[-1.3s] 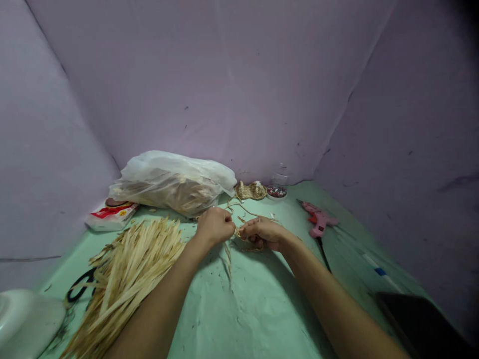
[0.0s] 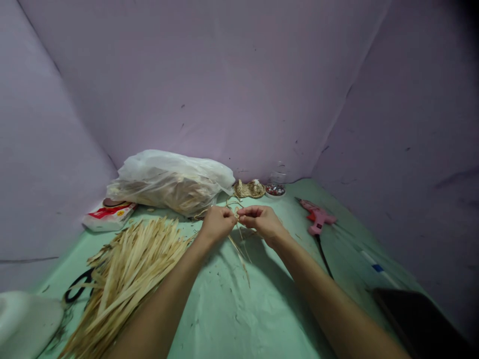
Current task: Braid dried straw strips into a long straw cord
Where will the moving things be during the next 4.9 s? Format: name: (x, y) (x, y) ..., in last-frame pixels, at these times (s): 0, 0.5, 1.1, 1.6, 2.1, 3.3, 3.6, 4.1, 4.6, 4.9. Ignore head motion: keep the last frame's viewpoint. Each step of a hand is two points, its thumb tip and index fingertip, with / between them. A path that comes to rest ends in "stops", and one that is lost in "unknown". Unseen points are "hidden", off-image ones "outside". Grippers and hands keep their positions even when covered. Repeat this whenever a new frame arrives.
braided straw cord: (237, 217) (234, 214) (238, 217) (237, 220) (234, 217) (245, 226) (248, 228) (244, 219) (243, 225) (244, 225)
left hand: (236, 218)/(236, 225) (230, 214)/(230, 221) (234, 218)/(234, 226) (233, 221)/(233, 228) (234, 215)/(231, 223) (244, 229)/(240, 231) (243, 233)/(244, 235) (243, 229)/(241, 231) (243, 229)/(239, 231) (242, 236)/(241, 239)
right hand: (239, 219)/(239, 214) (234, 217)/(241, 210) (238, 217)/(243, 209) (235, 223)/(246, 217) (237, 216)/(238, 218) (253, 213)/(249, 216) (249, 214)/(246, 217) (246, 212)/(243, 215) (244, 218)/(245, 219) (248, 221)/(248, 222)

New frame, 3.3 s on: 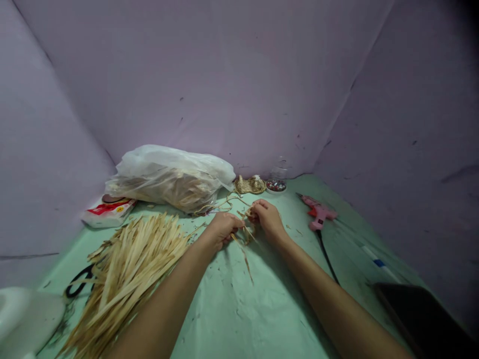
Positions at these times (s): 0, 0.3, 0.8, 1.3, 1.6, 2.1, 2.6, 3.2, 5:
left hand: (245, 225)/(241, 226) (244, 229)/(245, 231) (243, 225)/(241, 226) (244, 225)/(239, 227) (242, 231)/(241, 235) (238, 235)/(239, 238) (243, 229)/(237, 230) (243, 230)/(238, 230) unknown
right hand: (253, 209)/(250, 212) (250, 209)/(247, 213) (246, 208)/(244, 211) (245, 214)/(246, 215) (249, 217)/(248, 217) (251, 226)/(251, 228) (246, 228)/(241, 224) (259, 226)/(253, 222) (248, 233)/(248, 234)

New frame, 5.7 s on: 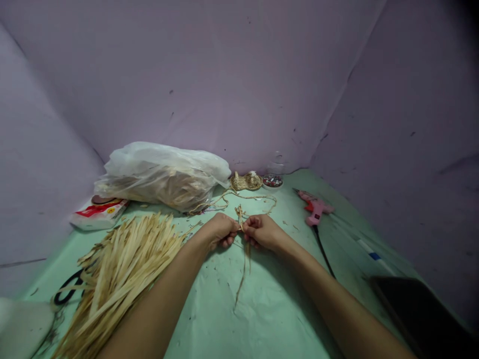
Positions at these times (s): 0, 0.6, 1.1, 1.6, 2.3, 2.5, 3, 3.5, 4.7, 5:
right hand: (244, 230)/(244, 232) (248, 230)/(245, 231) (244, 241)/(240, 242) (249, 228)/(244, 225) (246, 235)/(249, 236) (248, 234)/(251, 236) (246, 234)/(251, 236) (243, 235)/(248, 238) (242, 238)/(246, 241) (242, 238)/(246, 241)

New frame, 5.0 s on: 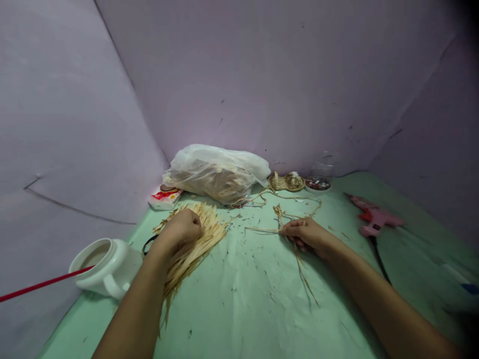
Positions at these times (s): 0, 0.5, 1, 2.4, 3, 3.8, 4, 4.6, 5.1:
single dried straw strip: hidden (201, 213) (252, 189) (291, 260) (298, 259) (296, 247) (298, 253) hidden hidden
left hand: (196, 232)/(198, 234) (204, 215)/(207, 214) (253, 186)/(255, 187) (278, 232)/(278, 233) (285, 232)/(284, 224) (283, 229)/(282, 232) (285, 229)/(283, 232) (281, 230)/(279, 231) (281, 234)/(281, 231)
right hand: (282, 232)/(285, 236) (281, 232)/(289, 237) (283, 232)/(290, 236) (288, 230)/(286, 233) (288, 230)/(289, 233) (285, 230)/(289, 234) (286, 230)/(290, 233) (293, 232)/(291, 235) (295, 245)/(293, 250)

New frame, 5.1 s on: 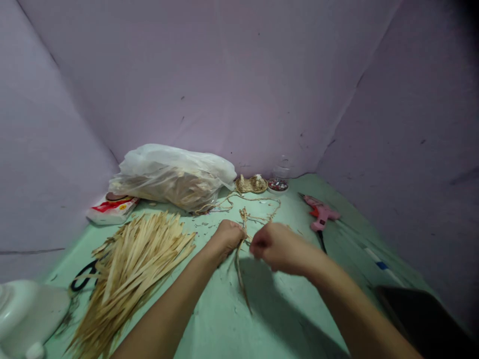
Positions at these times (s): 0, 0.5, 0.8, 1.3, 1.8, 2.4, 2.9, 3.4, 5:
left hand: (245, 240)/(244, 238) (244, 240)/(244, 239) (238, 236)/(238, 238) (243, 232)/(241, 237) (245, 239)/(247, 240) (243, 239)/(245, 241) (243, 241)/(243, 241) (244, 240)/(242, 238) (258, 265)/(259, 261)
right hand: (256, 252)/(255, 258) (247, 236)/(247, 236) (247, 238)/(246, 237) (247, 236)/(250, 238) (248, 237)/(247, 239) (255, 239)/(255, 240) (245, 253)/(243, 252) (249, 233)/(245, 230) (250, 241)/(253, 244)

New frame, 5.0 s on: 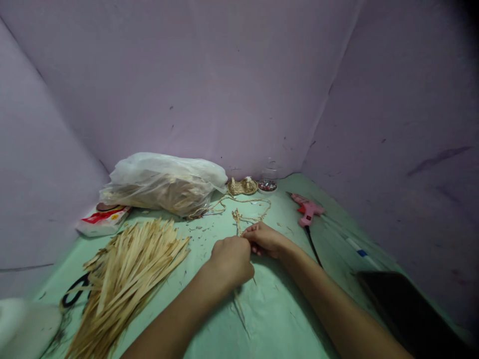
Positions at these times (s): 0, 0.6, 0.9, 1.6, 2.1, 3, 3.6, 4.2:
left hand: (251, 263)/(252, 259) (243, 237)/(245, 235) (238, 241)/(236, 245) (238, 242)/(242, 241) (237, 243)/(237, 245) (236, 239)/(235, 238) (238, 241)/(239, 241) (236, 240)/(234, 240)
right hand: (243, 241)/(245, 244) (243, 240)/(245, 243) (243, 243)/(245, 245) (245, 242)/(245, 245) (247, 244)/(245, 247) (241, 244)/(241, 245) (239, 328)/(240, 326) (239, 241)/(237, 242)

